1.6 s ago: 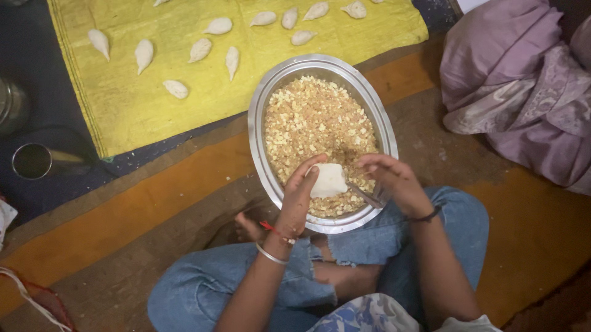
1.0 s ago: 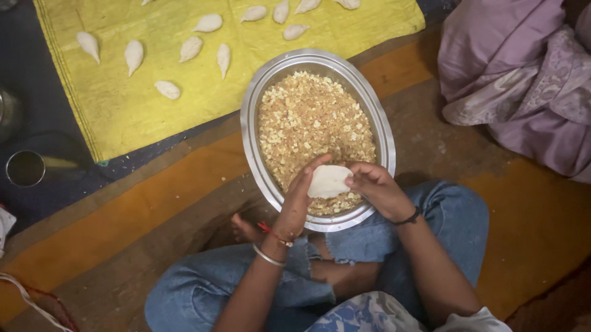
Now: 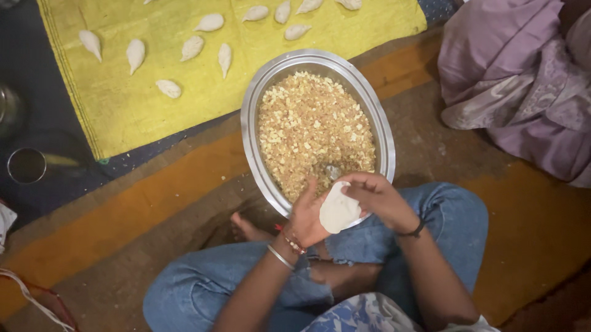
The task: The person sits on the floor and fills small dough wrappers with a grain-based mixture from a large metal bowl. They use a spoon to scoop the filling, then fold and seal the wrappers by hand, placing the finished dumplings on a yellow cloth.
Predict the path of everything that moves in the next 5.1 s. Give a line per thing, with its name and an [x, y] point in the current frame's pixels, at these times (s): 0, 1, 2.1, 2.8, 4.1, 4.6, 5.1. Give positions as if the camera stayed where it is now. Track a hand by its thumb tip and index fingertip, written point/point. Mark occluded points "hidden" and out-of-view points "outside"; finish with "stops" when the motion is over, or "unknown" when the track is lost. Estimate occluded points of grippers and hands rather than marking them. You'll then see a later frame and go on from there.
white dough wrapper dumpling: [339, 208] [306, 176] [300, 173] [301, 169] [322, 190] [321, 184] [321, 182]
metal spoon: [334, 172] [343, 179] [342, 181] [310, 166] hidden [325, 156] [325, 156]
left hand: [309, 178]/[348, 186] [299, 167]/[306, 162] [284, 164]/[298, 160] [272, 156]/[299, 148] [317, 173]/[331, 174] [319, 174]/[327, 171] [325, 174]/[330, 171]
right hand: [345, 191]/[336, 187] [354, 194]/[356, 190] [359, 184]/[357, 181] [336, 191]/[325, 171] [338, 189]/[335, 172] [341, 187]/[332, 178] [343, 182]/[336, 174]

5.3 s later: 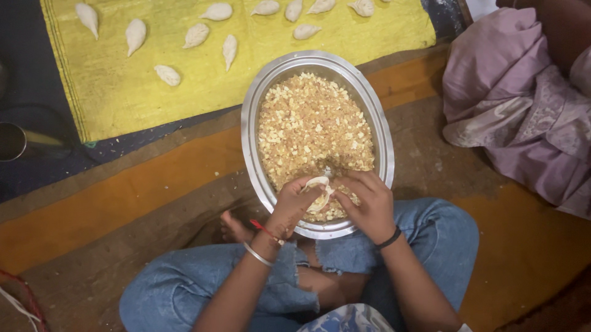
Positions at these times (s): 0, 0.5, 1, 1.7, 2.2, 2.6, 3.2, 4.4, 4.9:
white dough wrapper dumpling: [318, 194] [316, 195] [318, 194] [315, 193] [320, 192] [313, 194] [315, 192] [318, 192] [310, 210]
left hand: [322, 187]/[328, 183] [323, 188]/[327, 186] [321, 191]/[324, 181] [317, 186]/[323, 180] [324, 191]/[332, 177] [317, 197]/[324, 177] [314, 194]/[314, 167] [307, 172]/[314, 165] [293, 169]/[334, 166]
right hand: [338, 192]/[336, 182] [333, 196]/[335, 177] [341, 192]/[336, 186] [333, 201]/[325, 191] [331, 196]/[330, 186] [323, 204]/[316, 196] [325, 209]/[313, 195] [321, 211]/[310, 198] [311, 224]/[309, 219]

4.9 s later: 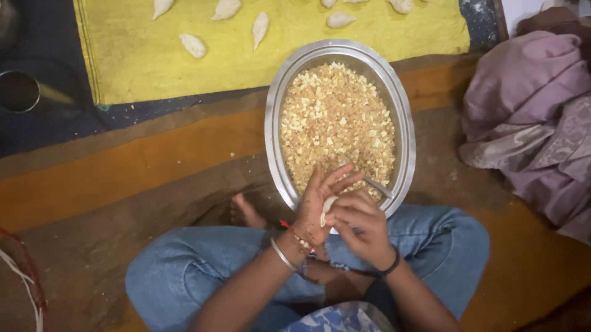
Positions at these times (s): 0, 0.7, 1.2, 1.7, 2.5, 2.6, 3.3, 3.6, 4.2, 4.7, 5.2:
white dough wrapper dumpling: [328, 208] [313, 218] [308, 211] [312, 213] [313, 230] [309, 243] [345, 216] [354, 209] [333, 223] [363, 248] [413, 248]
left hand: [313, 164]/[353, 166] [291, 162]/[335, 149] [286, 164]/[320, 151] [278, 156]/[325, 137] [276, 154]/[340, 136] [277, 158]/[341, 138] [361, 203]/[352, 147] [307, 162]/[296, 130] [295, 151]/[299, 138] [325, 177]/[325, 157] [369, 224]/[368, 211]
right hand: [330, 222]/[329, 217] [324, 235]/[314, 223] [321, 232]/[317, 221] [309, 266]/[313, 223] [332, 230]/[340, 218] [326, 223]/[333, 213] [368, 193]/[348, 189] [365, 173]/[351, 178] [340, 190]/[325, 190] [413, 193]/[363, 170] [449, 202]/[406, 162]

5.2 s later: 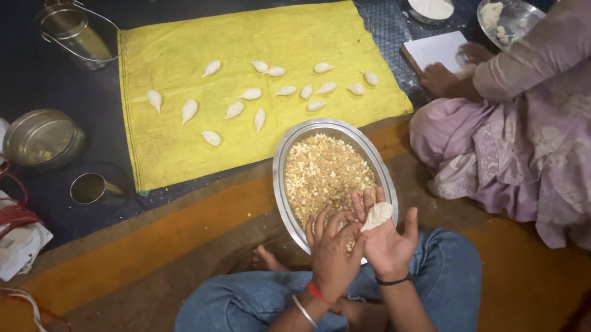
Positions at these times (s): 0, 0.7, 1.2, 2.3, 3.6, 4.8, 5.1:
white dough wrapper dumpling: [378, 216] [381, 216] [382, 215] [317, 57] [318, 63] stops
metal spoon: [353, 216] [353, 216] [353, 216] [353, 216] [375, 218] [355, 198] [341, 219]
left hand: [364, 237]/[360, 227] [360, 234]/[356, 229] [367, 233]/[364, 221] [325, 213]/[317, 197] [303, 236]/[302, 224] [275, 194]/[277, 192] [282, 203]/[285, 200]
right hand: [417, 209]/[378, 189] [416, 208]/[384, 187] [413, 208]/[384, 189] [390, 79]/[360, 77] [377, 231]/[380, 230] [362, 223]/[357, 211] [354, 237]/[352, 231]

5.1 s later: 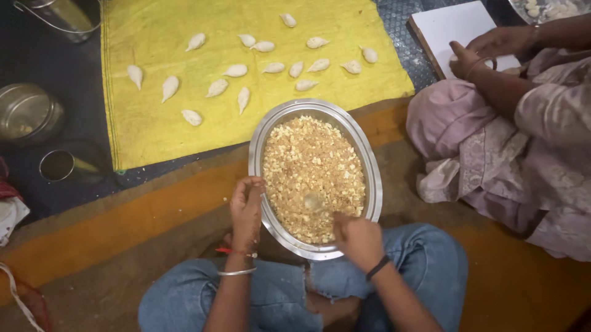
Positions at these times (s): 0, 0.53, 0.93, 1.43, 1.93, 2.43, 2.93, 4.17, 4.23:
metal spoon: [323, 207] [339, 237] [354, 210] [360, 208] [360, 208] [350, 218] [346, 205] [313, 203] [310, 202]
white dough wrapper: [361, 155] [361, 155] [361, 155] [361, 155] [360, 153] [294, 219] [289, 214] [299, 207] [298, 207]
left hand: [259, 187]/[262, 183] [258, 189]/[259, 186] [262, 191]/[264, 190] [273, 195]/[274, 192] [309, 201]/[314, 197] [292, 202]/[301, 200] [285, 201]/[288, 198] [279, 196]/[295, 192] [277, 197]/[294, 191]
right hand: [335, 228]/[334, 221] [363, 241]/[354, 233] [380, 228]/[365, 211] [391, 173]/[395, 168] [367, 152]/[370, 147] [363, 217]/[353, 202] [364, 210]/[355, 203] [336, 226]/[323, 202] [337, 226]/[323, 201]

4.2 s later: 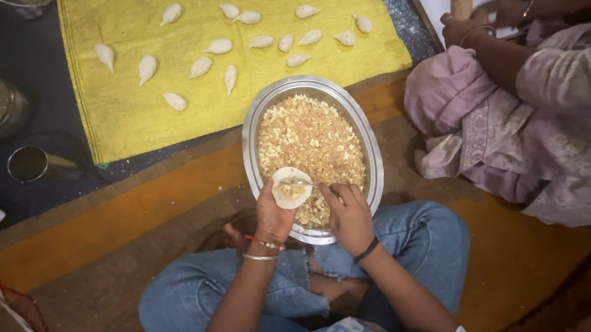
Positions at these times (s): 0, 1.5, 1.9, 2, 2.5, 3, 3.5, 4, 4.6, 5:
metal spoon: [306, 184] [308, 185] [307, 187] [322, 191] [370, 193] stops
white dough wrapper: [291, 187] [293, 192] [290, 190] [290, 190] [300, 198] [303, 203] [308, 203] [304, 201] [310, 199] [309, 201]
left hand: [268, 178]/[286, 171] [276, 179]/[289, 175] [273, 179]/[289, 174] [275, 178]/[290, 174] [296, 183]/[307, 182] [305, 188]/[312, 189] [308, 196]/[313, 196] [307, 192]/[310, 191] [317, 198]/[320, 188] [311, 194]/[317, 188]
right hand: [335, 208]/[320, 183] [331, 204]/[320, 188] [331, 208]/[320, 191] [339, 204]/[329, 187] [322, 200]/[317, 185] [324, 203]/[316, 188] [326, 196]/[325, 191] [324, 203]/[319, 194] [325, 197]/[324, 185] [327, 196]/[325, 189]

